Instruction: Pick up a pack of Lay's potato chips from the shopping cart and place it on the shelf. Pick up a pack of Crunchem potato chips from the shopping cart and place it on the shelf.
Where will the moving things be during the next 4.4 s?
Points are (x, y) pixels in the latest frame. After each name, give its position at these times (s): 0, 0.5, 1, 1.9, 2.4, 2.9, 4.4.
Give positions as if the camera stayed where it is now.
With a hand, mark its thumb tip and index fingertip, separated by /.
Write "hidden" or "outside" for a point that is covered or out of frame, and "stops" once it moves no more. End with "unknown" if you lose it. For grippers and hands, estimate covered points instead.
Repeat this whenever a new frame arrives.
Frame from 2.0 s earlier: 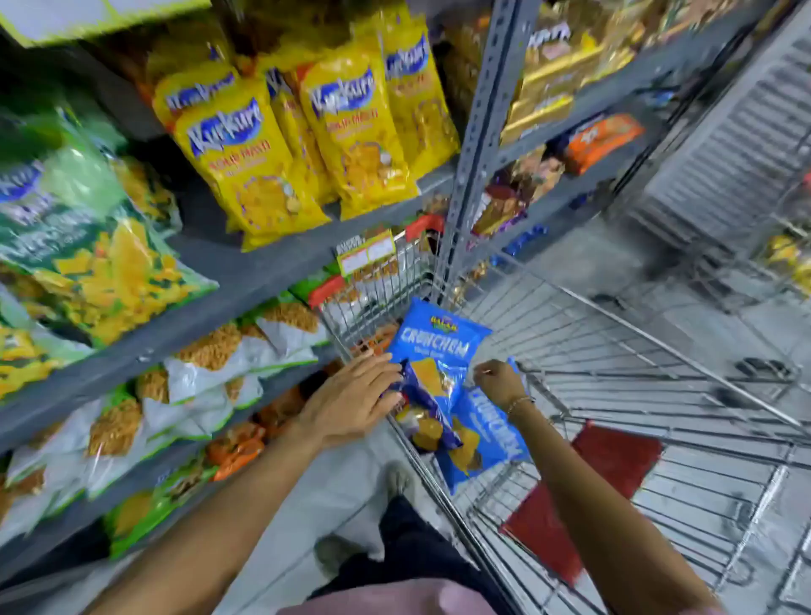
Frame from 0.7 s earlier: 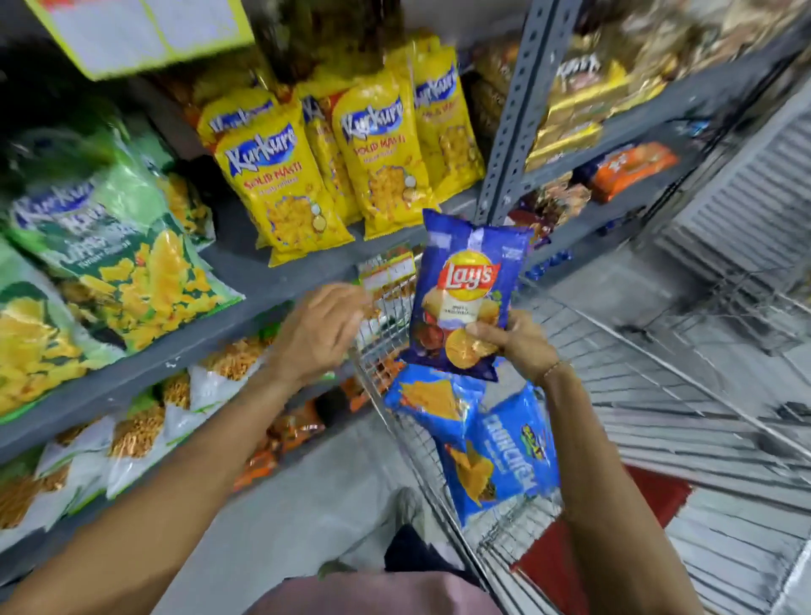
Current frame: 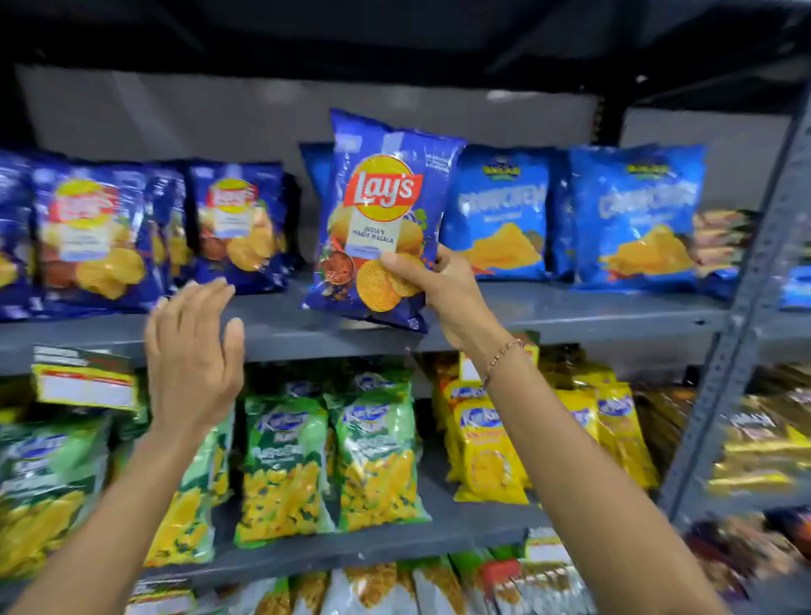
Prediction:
dark blue Lay's chips pack: (380, 222) (280, 219) (278, 232) (264, 243) stops
blue Crunchem chips pack: outside outside outside outside outside outside (509, 206)
left hand: (233, 318)/(228, 289) (215, 328)/(217, 319) (213, 338)/(210, 322) (544, 463)/(555, 478) outside outside (440, 202)/(429, 213)
right hand: (386, 269)/(384, 256) (274, 242)/(279, 238) (267, 258)/(275, 249) (573, 505)/(579, 501) outside outside (567, 201)/(575, 208)

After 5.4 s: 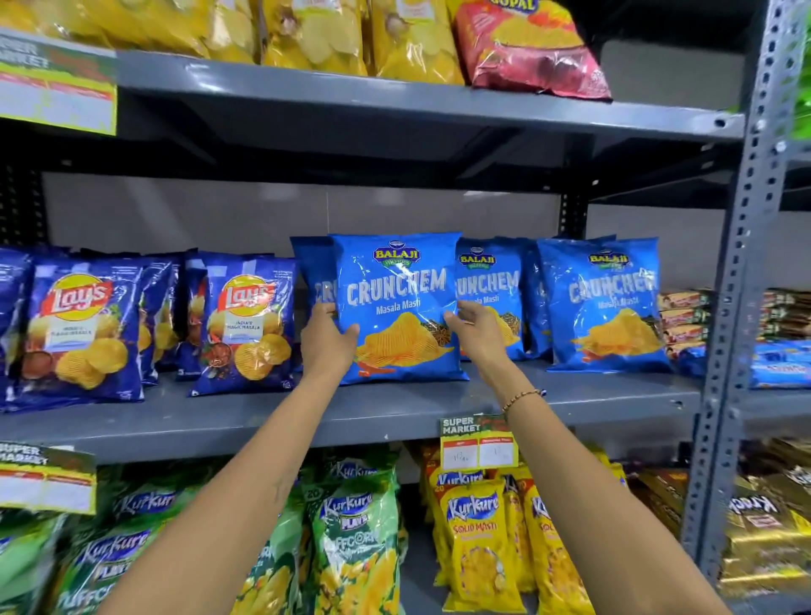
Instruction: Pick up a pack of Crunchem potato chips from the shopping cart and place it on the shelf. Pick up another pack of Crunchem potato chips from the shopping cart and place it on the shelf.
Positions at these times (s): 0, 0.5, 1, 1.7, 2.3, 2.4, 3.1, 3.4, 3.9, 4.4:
blue Crunchem chips pack: outside outside outside outside outside outside (595, 361) (540, 297) (535, 309) (531, 312)
left hand: (355, 325)/(337, 312) (539, 469)/(540, 468) outside outside outside outside (553, 353)/(537, 358) (512, 287)/(500, 301) (512, 294)/(502, 314) (512, 314)/(489, 319)
right hand: (446, 312)/(459, 304) (577, 490)/(578, 482) outside outside outside outside (648, 382)/(649, 371) (579, 301)/(599, 300) (571, 306)/(592, 306) (565, 310)/(590, 310)

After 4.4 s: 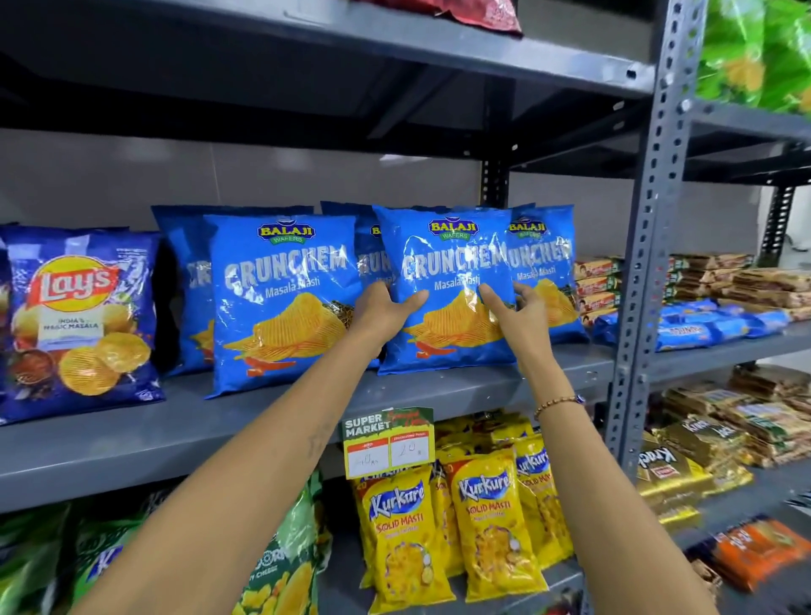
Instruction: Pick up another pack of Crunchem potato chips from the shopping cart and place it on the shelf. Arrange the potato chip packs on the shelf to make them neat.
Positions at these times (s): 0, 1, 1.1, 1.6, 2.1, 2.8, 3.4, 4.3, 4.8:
dark blue Lay's chips pack: (79, 323) (75, 317) (69, 318) (20, 313) (4, 314) (16, 316) stops
blue Crunchem chips pack: (284, 301) (284, 301) (284, 301) (284, 301) (284, 301) (290, 295) (234, 286) stops
left hand: (426, 291)/(404, 298) (51, 374)/outside (48, 390)/(9, 402) outside (0, 379)/outside (261, 372)/(254, 326) (200, 387)/(181, 349) (265, 342)/(258, 349) (431, 359)/(401, 323)
right hand: (482, 285)/(510, 283) (96, 383)/(153, 360) (93, 387)/(148, 356) (50, 394)/(106, 351) (80, 379)/(129, 346) (333, 353)/(370, 320) (274, 361)/(317, 321) (325, 329)/(352, 304) (488, 338)/(523, 320)

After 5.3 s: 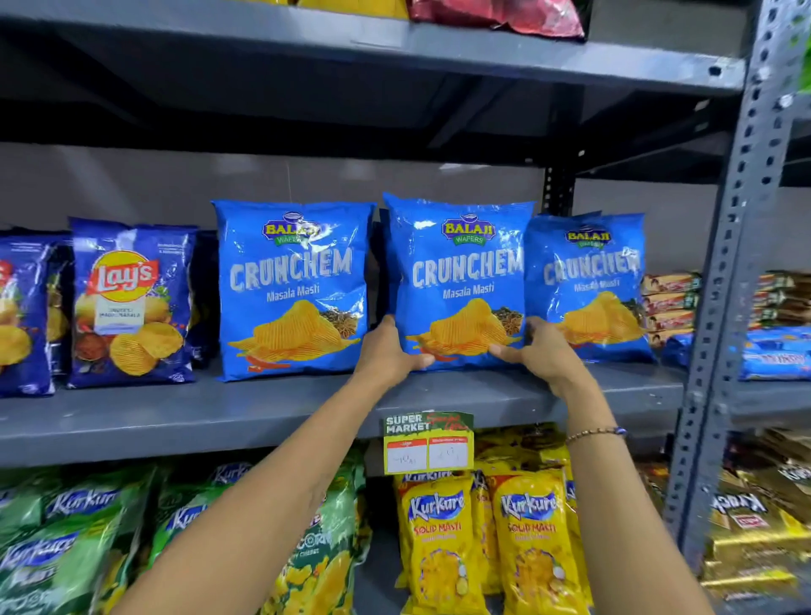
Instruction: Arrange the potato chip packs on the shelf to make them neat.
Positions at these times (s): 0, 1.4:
left hand: (435, 357)/(404, 324) (264, 356)/(223, 337)
right hand: (486, 347)/(508, 334) (348, 354)/(368, 344)

